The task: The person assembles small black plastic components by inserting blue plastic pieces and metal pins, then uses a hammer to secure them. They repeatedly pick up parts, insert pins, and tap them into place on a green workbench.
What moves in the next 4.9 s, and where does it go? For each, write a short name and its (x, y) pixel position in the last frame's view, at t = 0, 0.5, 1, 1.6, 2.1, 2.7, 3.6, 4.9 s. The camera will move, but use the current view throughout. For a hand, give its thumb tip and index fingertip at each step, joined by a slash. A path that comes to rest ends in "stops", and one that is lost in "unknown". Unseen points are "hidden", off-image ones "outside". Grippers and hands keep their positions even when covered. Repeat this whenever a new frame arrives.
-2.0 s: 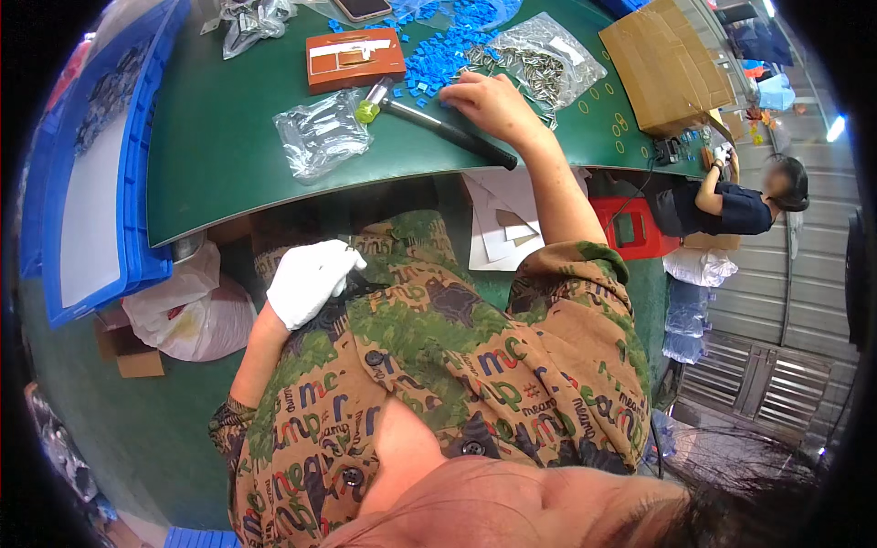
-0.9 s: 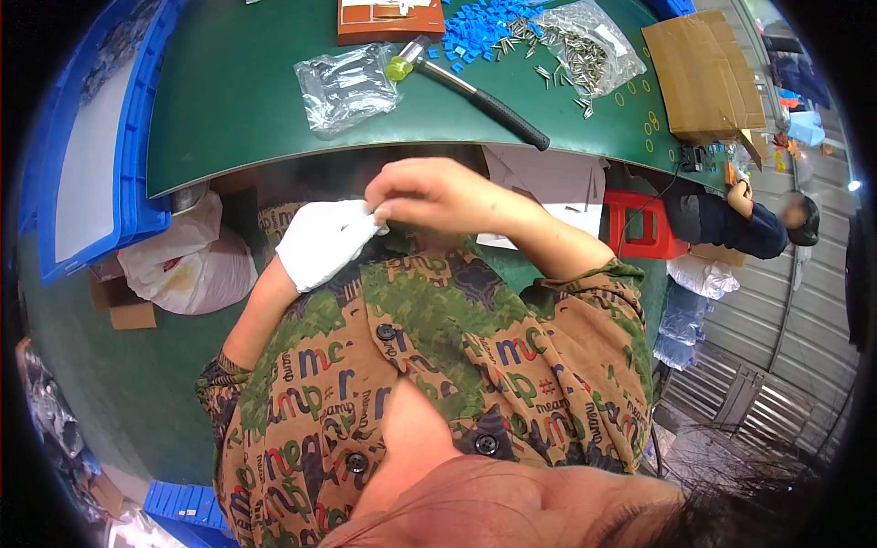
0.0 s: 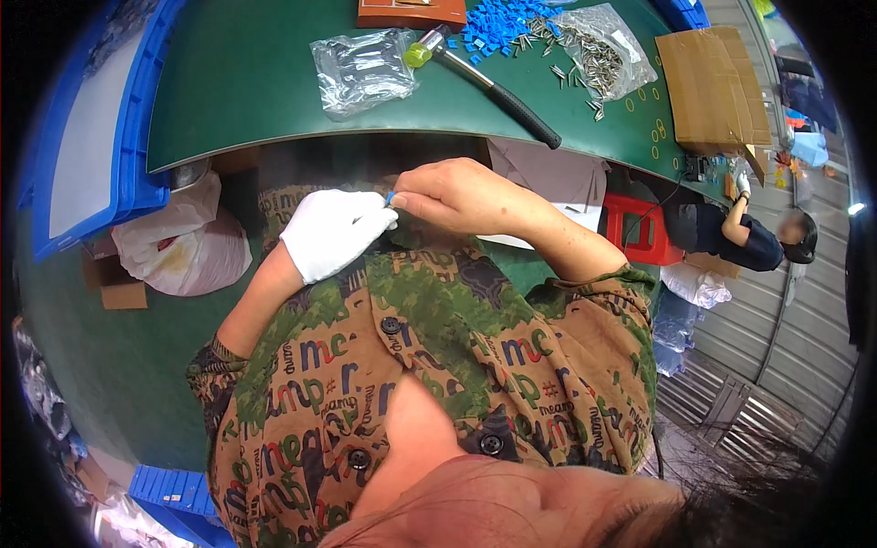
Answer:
black four-armed bracket: (395, 233) (398, 240) (341, 221) (365, 171) (368, 171) (368, 190) (379, 215) (384, 226)
small metal pin: hidden hidden hidden hidden (375, 151) (370, 168) (365, 189) (378, 194)
left hand: (390, 216)/(372, 225) (391, 228)/(374, 231) (337, 204)/(348, 198) (347, 161)/(365, 145) (371, 165)/(372, 154) (364, 171)/(366, 154) (363, 200)/(373, 206) (374, 205)/(382, 216)
right hand: (399, 205)/(406, 202) (400, 224)/(416, 218) (433, 134)/(432, 129) (513, 55)/(510, 49) (388, 166)/(379, 159) (369, 164)/(362, 149) (376, 185)/(365, 174) (476, 59)/(490, 66)

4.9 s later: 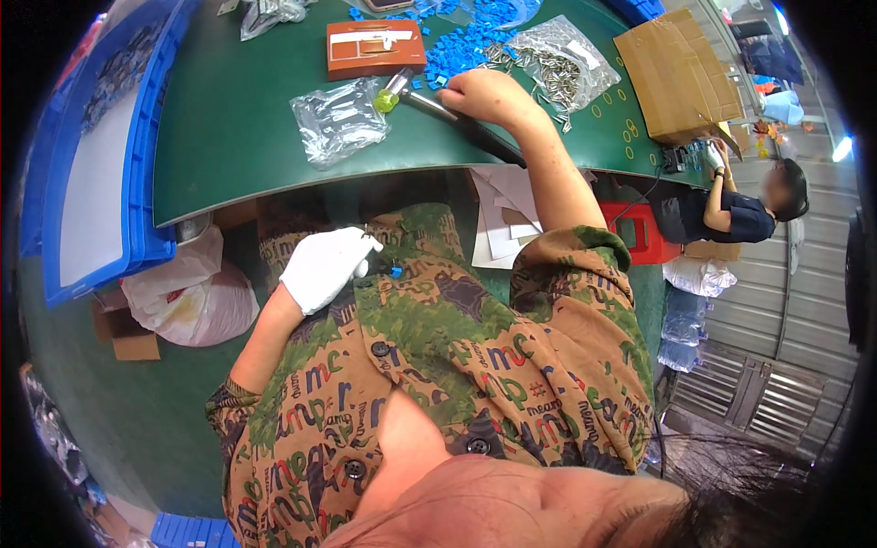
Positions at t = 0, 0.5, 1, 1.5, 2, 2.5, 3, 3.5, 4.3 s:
hammer with yellow tip and black grip: (452, 116) (452, 116) (452, 116) (452, 116) (452, 116) (451, 111) (484, 96) outside (497, 63)
black four-armed bracket: (377, 262) (378, 261) (381, 269) (362, 269) (298, 211) (285, 150) (379, 21) (393, 21) (362, 27)
small blue plastic cap: (440, 93) (372, 229) (335, 221) (299, 214) (264, 208) (249, 133) hidden hidden hidden
left hand: (365, 243)/(374, 253) (372, 245)/(375, 255) (380, 254)/(369, 269) (351, 257)/(356, 270) (246, 177)/(298, 167) (262, 146)/(272, 127) (366, 19)/(373, 13) (372, 20)/(371, 24) (344, 27)/(338, 20)
right hand: (442, 96)/(457, 99) (383, 231)/(389, 226) (387, 246)/(396, 240) (364, 267)/(393, 259) (452, 156)/(460, 159) (456, 123)/(463, 113) (469, 111)/(471, 113) (493, 8)/outside (489, 75)/(489, 55)

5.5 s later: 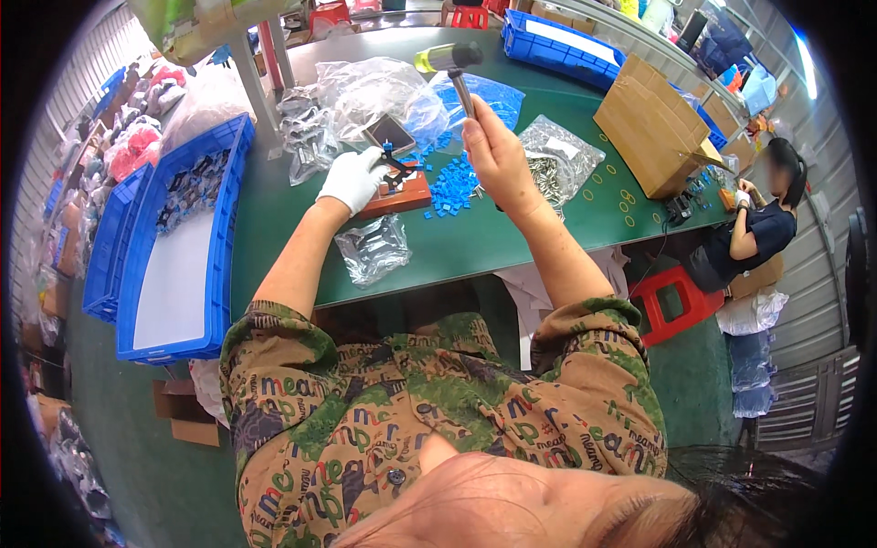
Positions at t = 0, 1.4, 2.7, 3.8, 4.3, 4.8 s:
hammer with yellow tip and black grip: (469, 112) (490, 239) stops
black four-armed bracket: (395, 167) (260, 220) stops
black four-armed bracket: hidden (372, 244) (391, 290) (387, 289) (388, 281) (376, 289)
small clear plastic bag: hidden (370, 248) (396, 302) (397, 291) (397, 284) (424, 263)
left hand: (384, 169)/(379, 155) (323, 290)/(337, 279) (388, 289)/(401, 282) (377, 295)/(383, 268) (377, 295)/(374, 271) (368, 291)/(369, 269)
right hand: (464, 125)/(467, 97) (394, 247)/(388, 240) (422, 261)/(420, 245) (417, 255)/(409, 252) (401, 290)/(405, 292) (446, 260)/(449, 273)

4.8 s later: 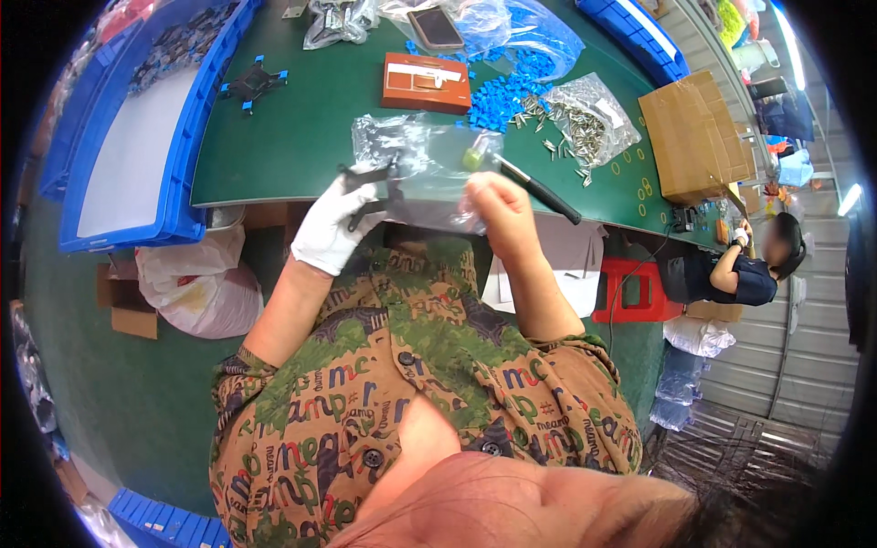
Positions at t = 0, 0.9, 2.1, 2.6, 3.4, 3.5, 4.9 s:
hammer with yellow tip and black grip: (521, 178) (521, 178) (475, 184) (464, 168) stops
black four-armed bracket: (373, 192) (395, 196) (418, 212) (416, 220) (426, 224) (426, 225) (396, 271)
small clear plastic bag: (441, 178) outside hidden hidden hidden hidden hidden
left hand: (364, 193)/(369, 167) (350, 195)/(374, 166) (399, 194)/(421, 187) (399, 211)/(417, 200) (410, 213)/(426, 205) (409, 216)/(424, 205) (392, 252)/(400, 259)
right hand: (468, 183)/(466, 198) (475, 23)/(473, 22) (483, 193)/(483, 177) (452, 131)/(467, 131) (540, 150)/(540, 148) (537, 149)/(537, 147) (402, 242)/(394, 225)

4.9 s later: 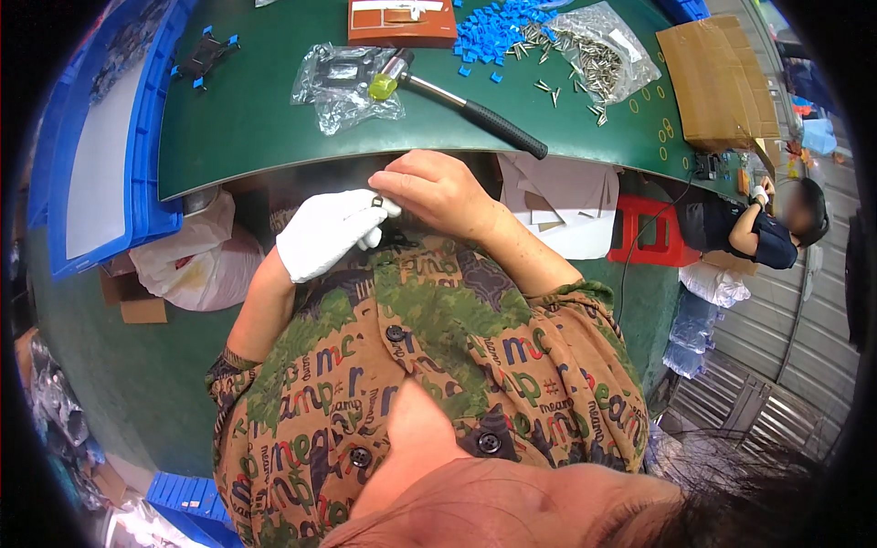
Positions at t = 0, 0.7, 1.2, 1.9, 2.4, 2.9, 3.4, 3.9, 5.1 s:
black four-armed bracket: (386, 230) (390, 242) (390, 244) (389, 245) (394, 242) (394, 242) (393, 243) (395, 243) (404, 262)
small blue plastic cap: (496, 78) (496, 78) (496, 78) (496, 78) (491, 71) (501, 87) (510, 105) (511, 94) (406, 231)
small metal pin: (377, 200) (381, 207) (383, 208) (390, 206) (394, 208) (393, 207) (392, 206) (394, 207) hidden
left hand: (379, 210)/(390, 214) (384, 215)/(395, 225) (384, 217)/(396, 227) (390, 215)/(397, 229) (393, 218)/(400, 231) (390, 216)/(399, 230) (391, 217)/(399, 231) (392, 218)/(399, 232) (408, 244)/(396, 255)
right hand: (390, 197)/(377, 180) (387, 203)/(386, 195) (389, 204)/(386, 196) (504, 95)/(506, 88) (491, 78)/(508, 78) (505, 84)/(504, 73) (527, 107)/(514, 96) (518, 97)/(522, 92) (419, 238)/(429, 231)

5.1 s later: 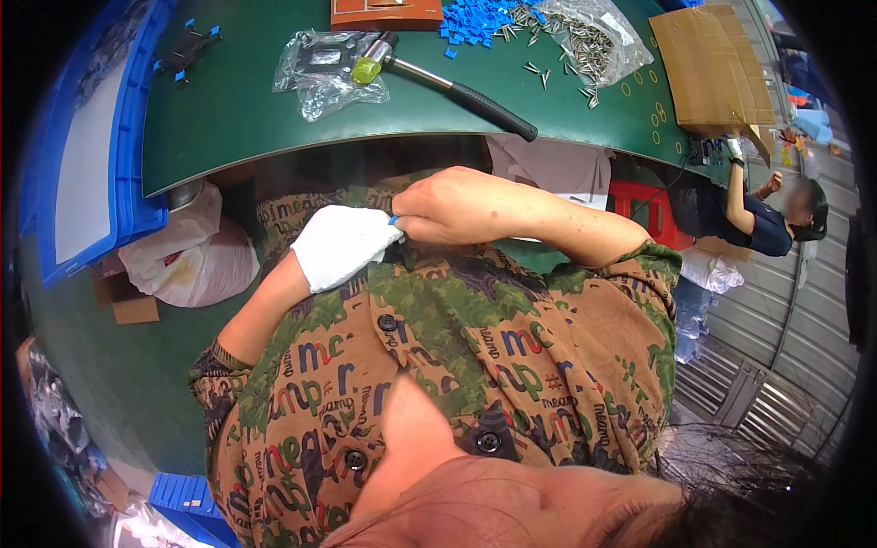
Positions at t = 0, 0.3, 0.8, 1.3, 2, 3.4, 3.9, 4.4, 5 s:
black four-armed bracket: (392, 251) (361, 249) (325, 184) (370, 179) (394, 187) (382, 215) (383, 219) (380, 223) (380, 228)
small blue plastic cap: (393, 219) (359, 221) (295, 227) hidden hidden hidden hidden hidden hidden
left hand: (396, 233)/(384, 244) (380, 220)/(389, 238) (312, 207)/(333, 133) (358, 154)/(378, 149) (368, 157)/(390, 157) (372, 190)/(385, 194) (372, 193)/(387, 204) (372, 195)/(383, 206) (378, 197)/(383, 210)
right hand: (406, 226)/(417, 219) (385, 225)/(418, 234) (522, 70)/(523, 64) (529, 57)/(528, 52) (509, 52)/(505, 44) (388, 177)/(373, 164) (383, 178)/(377, 169) (380, 179)/(374, 168) (461, 52)/(465, 44)

